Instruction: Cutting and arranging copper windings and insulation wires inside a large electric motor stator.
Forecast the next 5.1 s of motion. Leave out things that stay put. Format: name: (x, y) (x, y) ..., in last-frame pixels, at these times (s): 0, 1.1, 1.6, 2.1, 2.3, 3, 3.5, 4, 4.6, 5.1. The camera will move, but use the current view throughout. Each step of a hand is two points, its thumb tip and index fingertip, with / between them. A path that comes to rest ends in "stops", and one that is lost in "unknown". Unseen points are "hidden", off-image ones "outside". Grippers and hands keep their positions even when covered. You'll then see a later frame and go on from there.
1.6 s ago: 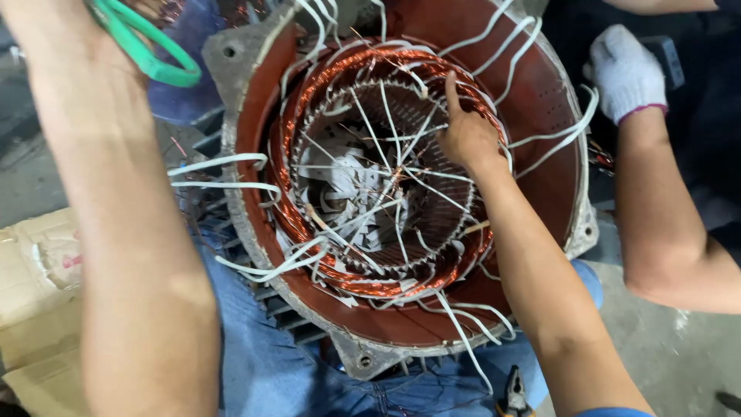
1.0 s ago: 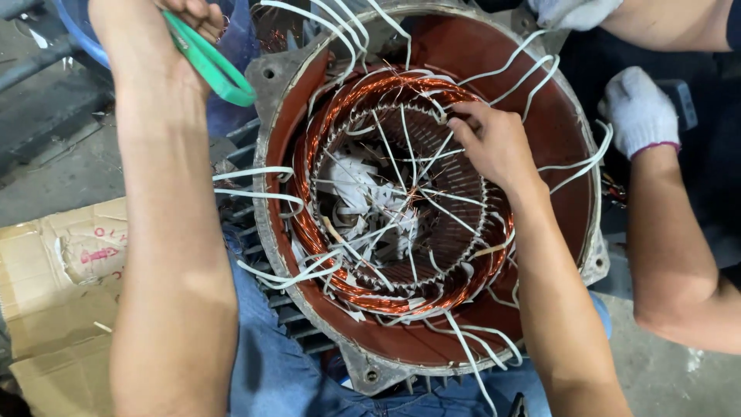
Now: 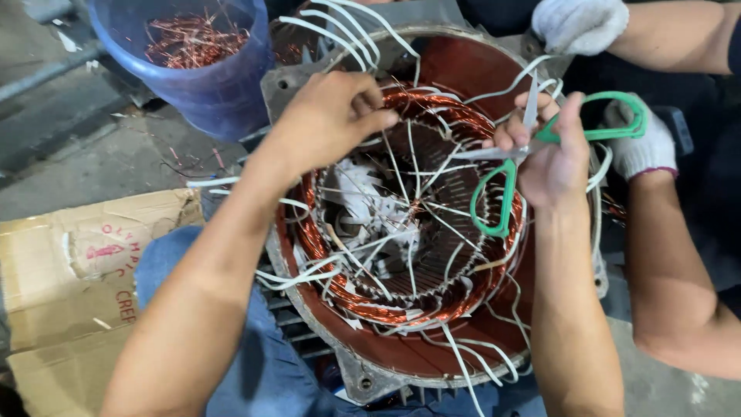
green-handled scissors: (527, 148) (441, 161) (497, 153) (427, 173) (428, 170) (415, 166) (415, 162) (442, 149) (461, 159) (490, 143)
copper lead wire with white sleeve: (376, 118) (382, 125) (395, 90) (429, 115) (432, 108) hidden hidden hidden hidden hidden
left hand: (398, 123)/(383, 116) (389, 125)/(370, 141) (395, 91)/(380, 114) (424, 113)/(400, 139) (424, 107)/(393, 130) (399, 136)/(414, 139) (384, 127)/(400, 125) (378, 131)/(403, 121) (414, 136)/(408, 146) (403, 128)/(410, 132)
right hand: (577, 96)/(519, 104) (452, 177)/(453, 152) (459, 145)/(461, 146) (435, 162)/(421, 145) (435, 158)/(425, 144) (419, 155)/(421, 144) (416, 164)/(422, 154) (429, 138)/(428, 141) (440, 124)/(443, 113) (464, 119)/(469, 110)

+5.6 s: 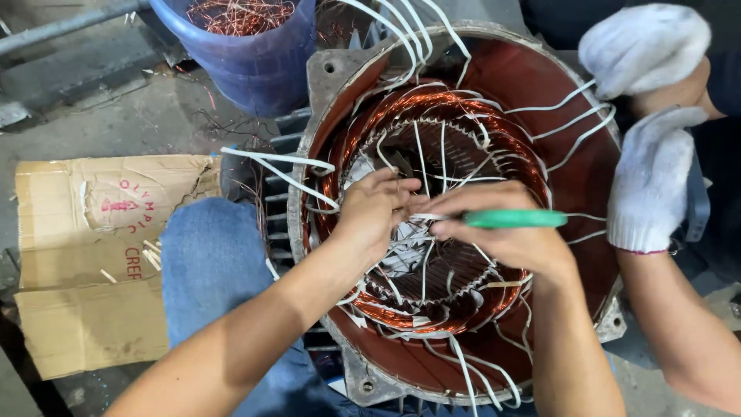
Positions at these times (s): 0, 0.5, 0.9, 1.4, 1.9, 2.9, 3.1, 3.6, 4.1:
green-handled scissors: (480, 218) (441, 203) (435, 186) (440, 191) (443, 173) (460, 172) (475, 169) (484, 181) (440, 176)
copper lead wire with white sleeve: (387, 160) (387, 160) (387, 160) (389, 158) (391, 154) (407, 142) (410, 139) (398, 141) (377, 142)
left hand: (399, 195)/(391, 172) (401, 209)/(390, 166) (403, 210)/(394, 168) (406, 213)/(394, 164) (405, 207)/(392, 160) (437, 186)/(423, 163) (403, 135)/(396, 145) (348, 109)/(376, 122) (347, 129)/(367, 126)
right hand: (439, 222)/(427, 213) (409, 194)/(406, 195) (403, 177)/(403, 177) (410, 177)/(410, 178) (408, 169)/(406, 169) (428, 170)/(421, 139) (444, 154)/(442, 137) (476, 134)/(458, 148) (400, 164)/(398, 177)

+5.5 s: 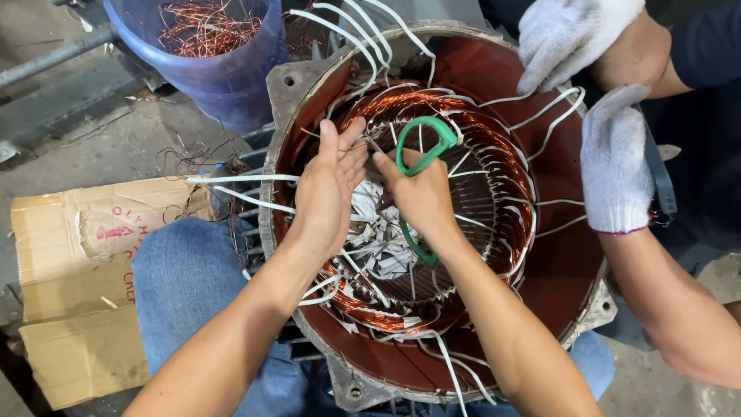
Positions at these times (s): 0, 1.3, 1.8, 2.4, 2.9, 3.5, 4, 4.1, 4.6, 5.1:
green-handled scissors: (415, 171) (404, 177) (404, 182) (432, 171) (411, 195) (416, 185) (432, 190) (474, 168) (431, 187) (427, 193)
copper lead wire with white sleeve: (365, 138) (345, 148) (343, 154) (378, 161) (366, 164) (365, 174) (367, 166) (369, 160) (378, 139) (370, 142)
left hand: (322, 125)/(356, 114) (306, 140)/(341, 109) (307, 138)/(343, 109) (362, 200)/(366, 179) (363, 213)/(366, 199) (368, 220)/(370, 206) (374, 217)/(379, 203) (380, 204)/(382, 189) (360, 138)/(382, 147) (346, 132)/(381, 134)
right hand: (377, 160)/(375, 173) (369, 165)/(371, 176) (367, 174)/(368, 183) (404, 178)/(412, 181) (389, 208)/(393, 211) (395, 197)/(408, 209) (398, 206)/(411, 213) (427, 170)/(432, 184) (394, 163)/(391, 175) (379, 171)/(378, 198)

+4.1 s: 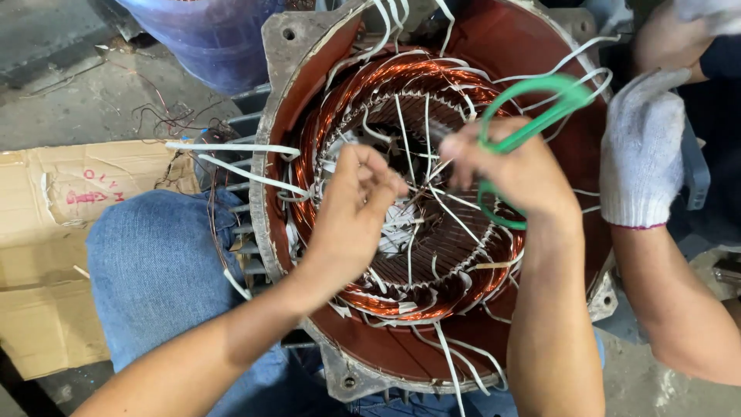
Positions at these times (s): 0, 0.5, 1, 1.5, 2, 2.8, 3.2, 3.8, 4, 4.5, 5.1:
green-handled scissors: (492, 151) (444, 170) (442, 177) (526, 144) (472, 105) (461, 134) (478, 122) (481, 102) (474, 98) (465, 122) (483, 110)
copper lead wire with white sleeve: (376, 136) (389, 111) (379, 114) (418, 69) (427, 55) (431, 59) (436, 67) (440, 58) (436, 61) (428, 64) (443, 68)
left hand: (385, 185)/(389, 169) (370, 109)/(392, 121) (354, 100)/(391, 105) (413, 65)/(415, 70) (412, 54)/(443, 14) (416, 91)/(447, 54) (419, 108)/(455, 58) (410, 92)/(447, 44) (410, 98)/(445, 50) (408, 98)/(443, 48) (414, 107)/(455, 67)
right hand: (440, 150)/(443, 166) (406, 141)/(401, 153) (389, 149)/(386, 180) (477, 117)/(469, 125) (447, 68)/(438, 60) (451, 106)/(446, 95) (463, 85)/(463, 79) (454, 62)/(450, 55) (449, 61)/(447, 55) (439, 80)/(437, 76) (458, 69)/(453, 69)

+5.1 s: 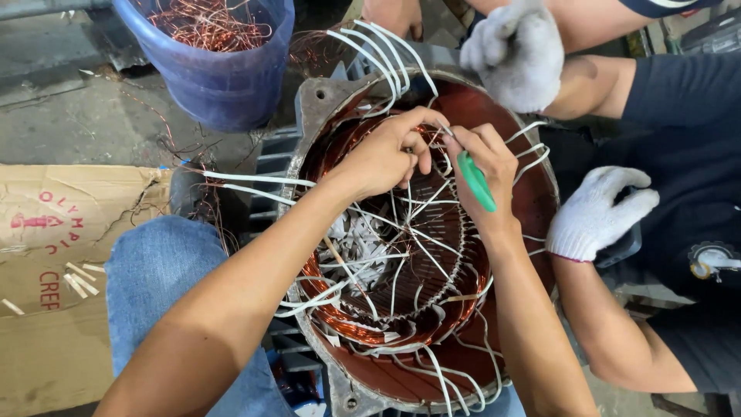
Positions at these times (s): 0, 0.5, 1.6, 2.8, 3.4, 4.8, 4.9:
green-handled scissors: (467, 164) (461, 174) (501, 216) (453, 225) (487, 217) (586, 276) (598, 264)
copper lead wire with white sleeve: (438, 131) (430, 132) (390, 172) (389, 159) (414, 161) (379, 170) (379, 170)
left hand: (413, 157)/(446, 131) (412, 155)/(448, 130) (393, 179)/(420, 179) (408, 185)/(407, 157) (390, 165)/(405, 155) (355, 206)/(339, 209) (365, 194)/(345, 198)
right hand: (448, 133)/(445, 132) (443, 146)/(440, 145) (455, 190)/(459, 189) (409, 200)/(404, 209) (449, 191)/(446, 197) (554, 270)/(540, 257) (557, 247)/(549, 226)

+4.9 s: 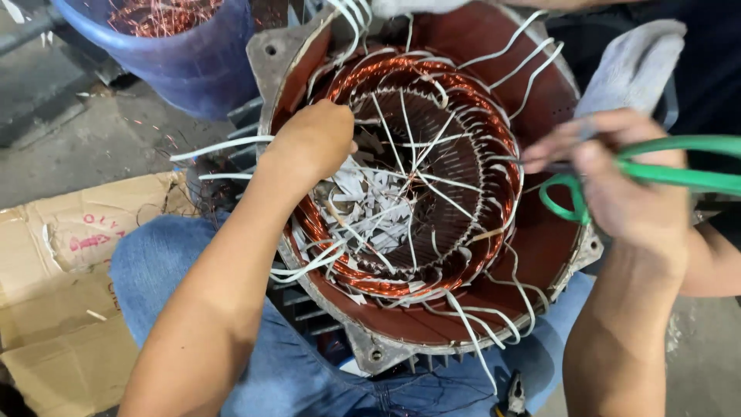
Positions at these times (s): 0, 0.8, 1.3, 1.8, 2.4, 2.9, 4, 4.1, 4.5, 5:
green-handled scissors: (602, 171) (416, 142) (415, 149) (422, 150) (423, 157) (716, 356) (565, 387) (565, 387) hidden hidden
copper lead wire with white sleeve: (361, 120) (386, 93) (386, 97) (390, 100) (381, 101) (365, 75) (400, 84) (393, 80) (399, 63) (395, 53)
left hand: (353, 150)/(332, 160) (383, 44)/(388, 98) (381, 57)/(392, 104) (387, 99)/(397, 86) (371, 54)/(398, 93) (356, 83)/(368, 59) (392, 92)/(370, 108) (389, 84)/(368, 103) (395, 80)/(376, 102) (395, 81)/(388, 90)
right hand: (569, 161)/(555, 139) (393, 109)/(387, 106) (386, 122)/(382, 119) (393, 122)/(391, 121) (391, 128)/(387, 125) (527, 84)/(537, 36) (482, 121)/(473, 100) (452, 101)/(450, 66) (448, 87)/(444, 93) (448, 95)/(441, 93)

